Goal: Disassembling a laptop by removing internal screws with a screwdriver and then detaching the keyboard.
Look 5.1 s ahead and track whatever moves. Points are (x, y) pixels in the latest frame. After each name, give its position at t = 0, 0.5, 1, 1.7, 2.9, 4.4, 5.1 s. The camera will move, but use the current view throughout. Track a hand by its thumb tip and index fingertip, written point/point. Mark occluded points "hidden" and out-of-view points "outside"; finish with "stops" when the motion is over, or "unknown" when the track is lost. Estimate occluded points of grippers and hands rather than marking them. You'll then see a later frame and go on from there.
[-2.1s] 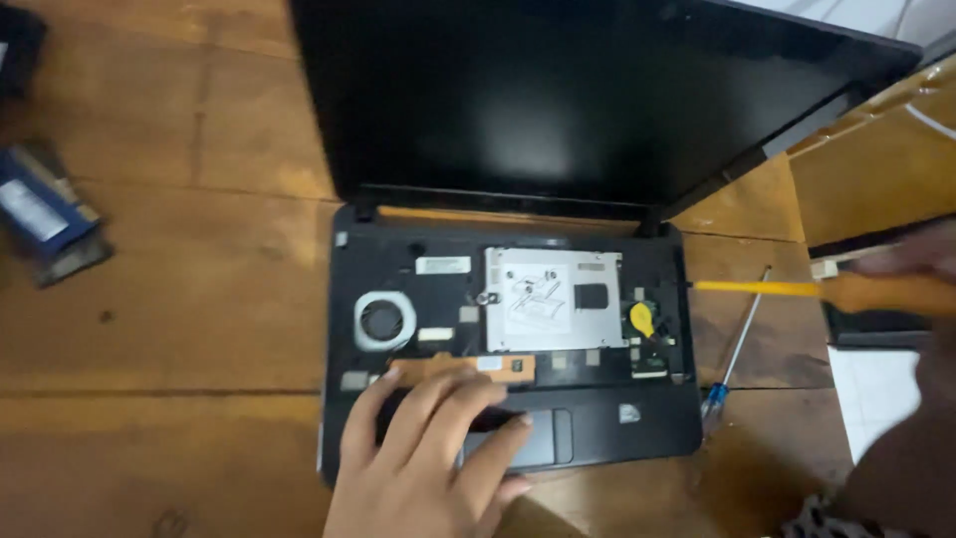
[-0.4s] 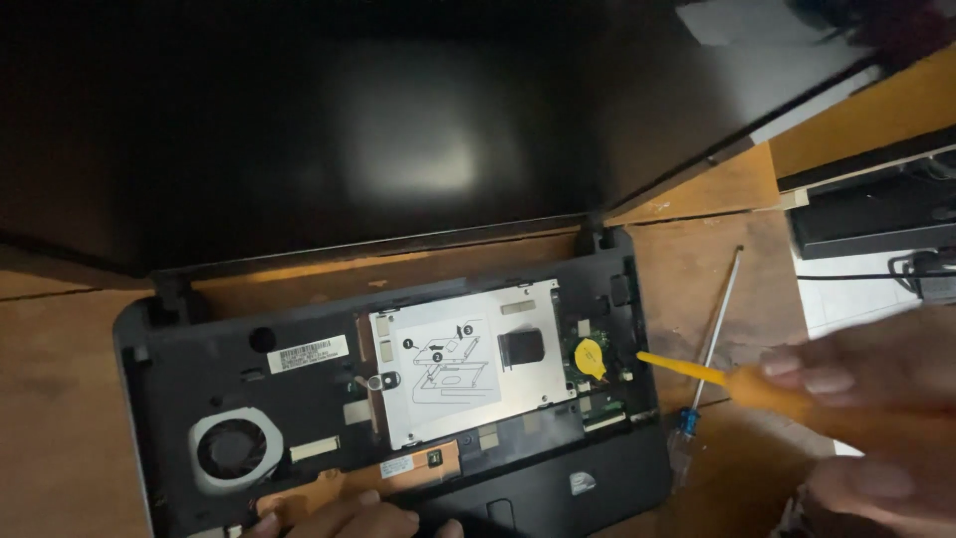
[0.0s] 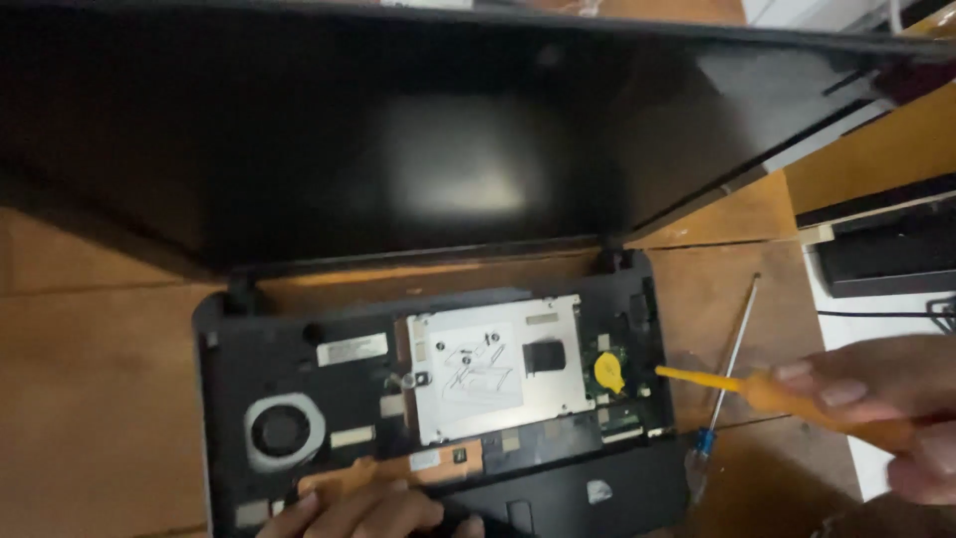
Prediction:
left hand: (469, 513)/(444, 495) (460, 503)/(431, 485) (463, 512)/(430, 483) outside/(441, 501) (473, 534)/(446, 501) (464, 530)/(440, 488) (473, 534)/(447, 494)
right hand: (865, 455)/(821, 392) (879, 461)/(825, 397) (918, 471)/(910, 470) (871, 441)/(835, 384) (875, 393)/(831, 342) (864, 455)/(848, 365) (934, 417)/(816, 373)

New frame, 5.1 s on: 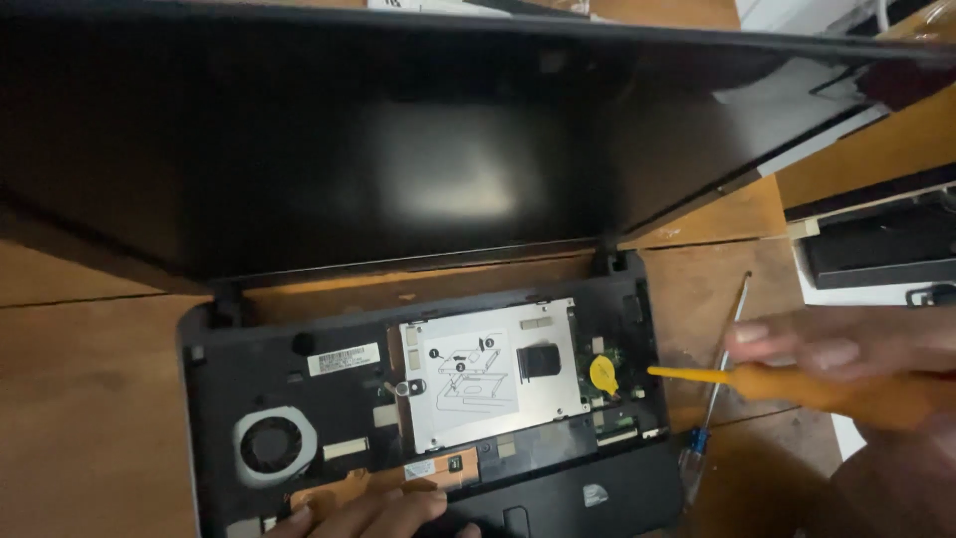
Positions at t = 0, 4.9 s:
left hand: (471, 536)/(444, 496) outside

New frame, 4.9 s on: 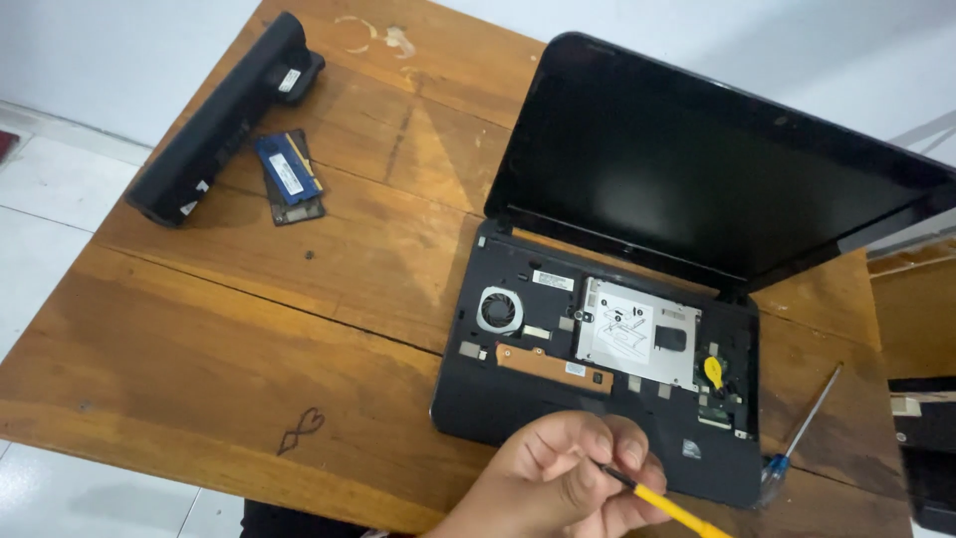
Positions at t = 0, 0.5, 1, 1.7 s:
yellow screwdriver: hidden hidden (889, 480) (817, 407)
left hand: (598, 468)/(608, 454) (629, 464)/(641, 458) outside/(666, 438) outside/(669, 433)

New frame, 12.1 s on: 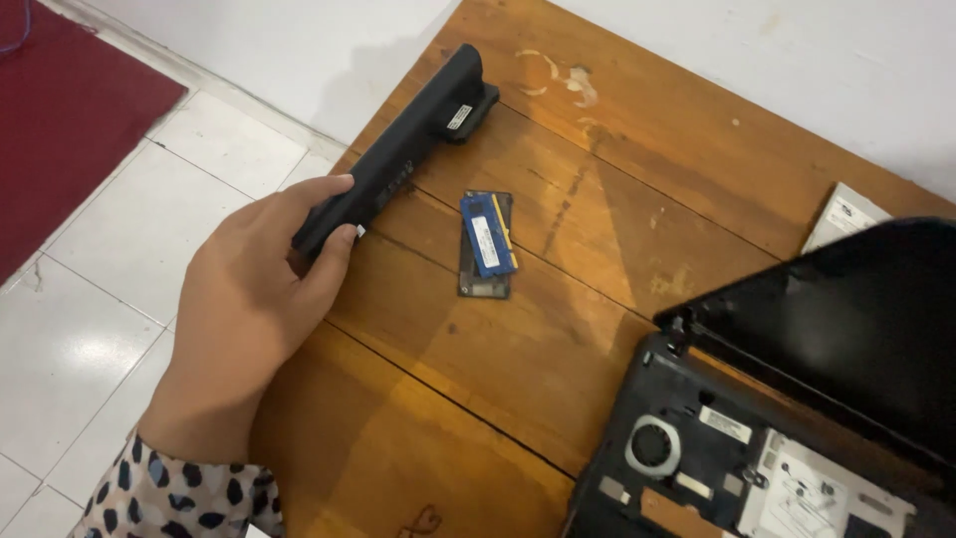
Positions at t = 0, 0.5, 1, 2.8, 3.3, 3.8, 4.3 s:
black laptop battery: (396, 154) (407, 168) (411, 168) (425, 164) stops
left hand: (342, 235)/(344, 186) (359, 247)/(361, 200) (365, 246)/(359, 198) (473, 329)/(477, 312) (453, 320)/(460, 315) outside outside

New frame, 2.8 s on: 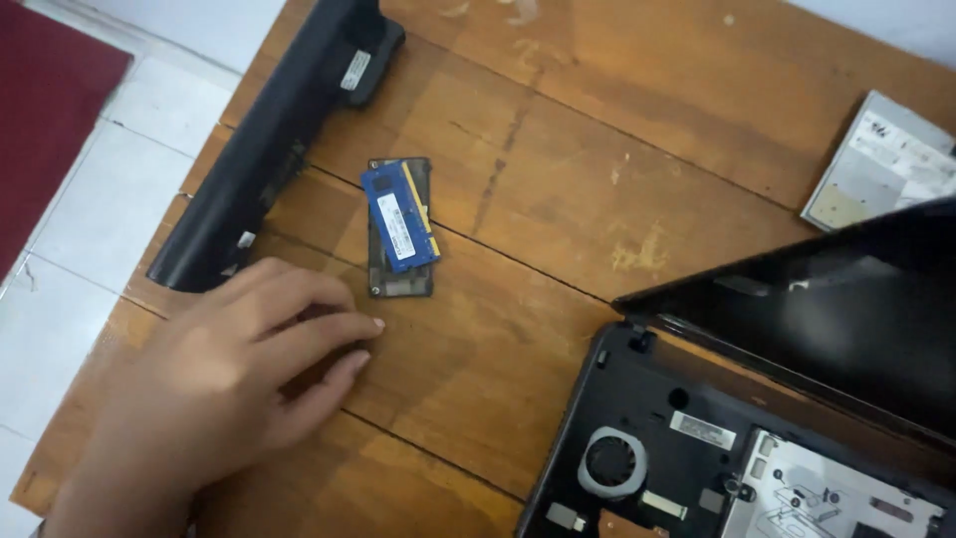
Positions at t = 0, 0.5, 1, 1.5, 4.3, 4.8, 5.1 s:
left hand: (364, 345)/(367, 324) (344, 333)/(353, 326) outside outside outside/(616, 482) outside/(627, 493) outside/(626, 494)

